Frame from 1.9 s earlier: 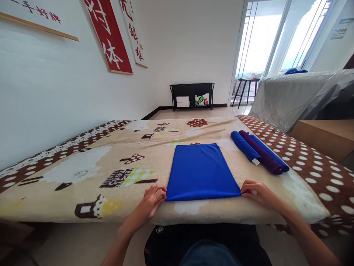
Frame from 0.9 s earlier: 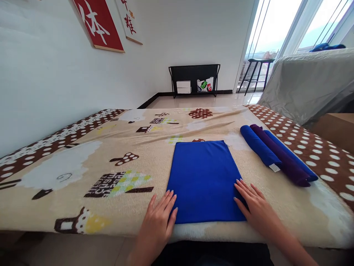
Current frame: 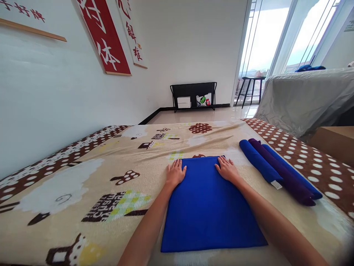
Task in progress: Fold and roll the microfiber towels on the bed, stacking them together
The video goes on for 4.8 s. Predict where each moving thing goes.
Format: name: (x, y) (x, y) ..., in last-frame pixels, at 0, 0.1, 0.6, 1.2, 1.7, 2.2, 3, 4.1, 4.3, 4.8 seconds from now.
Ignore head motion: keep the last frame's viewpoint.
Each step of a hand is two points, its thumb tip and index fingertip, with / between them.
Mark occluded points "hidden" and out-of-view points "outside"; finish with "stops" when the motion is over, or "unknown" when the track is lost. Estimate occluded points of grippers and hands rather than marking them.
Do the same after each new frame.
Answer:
left hand: (185, 166)/(182, 160) (185, 165)/(183, 159) (191, 165)/(186, 159) (206, 186)/(205, 175) (210, 243)/(213, 220) (168, 257)/(178, 244) (156, 256)/(160, 253) (170, 252)/(170, 253) (171, 263)/(182, 247) outside/(194, 257)
right hand: (216, 164)/(218, 157) (215, 163)/(216, 157) (210, 164)/(211, 157) (207, 184)/(203, 175) (219, 246)/(207, 228) (262, 255)/(251, 244) (274, 247)/(268, 244) (250, 243)/(254, 241) (252, 250)/(243, 242) (246, 254)/(239, 245)

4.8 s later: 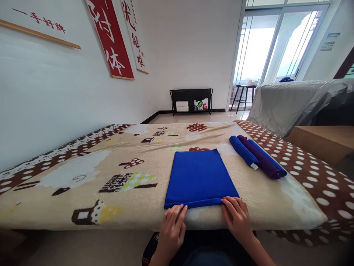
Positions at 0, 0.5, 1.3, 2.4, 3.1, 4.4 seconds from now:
left hand: (179, 220)/(188, 206) (187, 224)/(200, 210) (172, 217)/(181, 207) (160, 209)/(165, 206) (172, 206)/(176, 198) (178, 210)/(182, 196)
right hand: (226, 208)/(221, 201) (225, 208)/(221, 201) (225, 213)/(219, 200) (242, 203)/(238, 201) (233, 201)/(227, 196) (225, 204)/(221, 192)

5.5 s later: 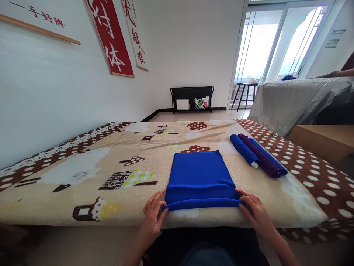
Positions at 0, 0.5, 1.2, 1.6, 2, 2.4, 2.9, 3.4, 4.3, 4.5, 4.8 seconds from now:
left hand: (165, 209)/(167, 208) (165, 209)/(171, 205) (163, 207)/(168, 199) (160, 213)/(165, 205) (171, 207)/(178, 199) (191, 205)/(200, 196) (201, 204)/(206, 193) (173, 202)/(175, 192) (174, 201)/(177, 192) (175, 200)/(179, 190) (198, 198)/(201, 188)
right hand: (241, 206)/(240, 203) (241, 203)/(235, 197) (242, 203)/(238, 197) (244, 206)/(239, 203) (235, 200)/(230, 195) (215, 203)/(207, 196) (206, 202)/(199, 194) (229, 198)/(226, 189) (230, 195)/(226, 188) (223, 196)/(216, 189) (201, 197)/(197, 189)

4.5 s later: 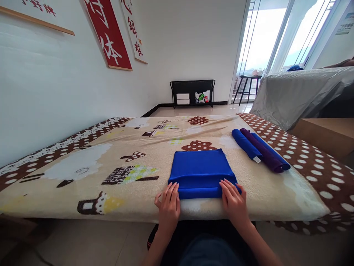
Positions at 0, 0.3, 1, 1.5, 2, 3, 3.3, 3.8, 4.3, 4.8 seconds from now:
left hand: (177, 195)/(181, 186) (199, 192)/(203, 183) (168, 198)/(173, 188) (168, 195)/(175, 188) (170, 199)/(177, 191) (199, 196)/(204, 186) (196, 191)/(196, 181) (190, 196)/(197, 187) (180, 190)/(182, 184) (198, 189)/(201, 183)
right hand: (224, 190)/(218, 184) (203, 192)/(198, 184) (240, 194)/(235, 186) (238, 192)/(234, 187) (240, 194)/(232, 186) (214, 192)/(208, 185) (214, 188)/(212, 181) (214, 190)/(210, 185) (222, 184)/(221, 177) (207, 188)/(203, 183)

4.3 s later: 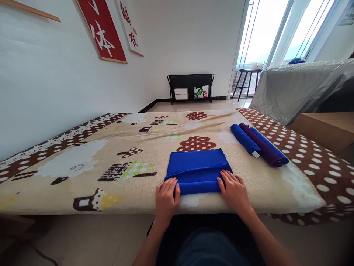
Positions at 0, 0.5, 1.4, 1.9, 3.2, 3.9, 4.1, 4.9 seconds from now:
left hand: (178, 186)/(180, 180) (196, 185)/(199, 178) (201, 178)/(202, 170) (176, 180)/(176, 171) (162, 194)/(167, 189) (190, 183)/(188, 174) (180, 185)/(178, 176) (177, 183)/(178, 178)
right hand: (220, 179)/(220, 172) (205, 183)/(201, 178) (204, 177)/(200, 170) (225, 177)/(222, 169) (239, 190)/(234, 185) (217, 179)/(217, 171) (223, 180)/(223, 172) (223, 176)/(222, 170)

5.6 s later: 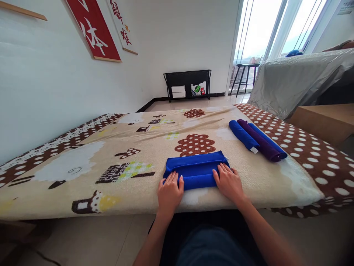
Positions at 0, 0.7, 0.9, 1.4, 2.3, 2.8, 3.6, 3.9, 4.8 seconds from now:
blue microfiber towel: (197, 171) (198, 170) (197, 171) (198, 170) (197, 171) (197, 179) (197, 176) (196, 177) (197, 174)
left hand: (181, 178)/(180, 174) (194, 176)/(193, 169) (184, 178)/(181, 173) (199, 176)/(201, 169) (165, 196)/(175, 183) (163, 192)/(172, 190) (184, 185)/(187, 175) (165, 184)/(169, 178) (167, 163)/(166, 164)
right hand: (214, 171)/(217, 166) (202, 173)/(202, 167) (212, 172)/(215, 165) (201, 173)/(198, 168) (234, 187)/(225, 177) (234, 184)/(227, 182) (213, 182)/(210, 171) (230, 176)/(227, 169) (223, 156)/(224, 158)

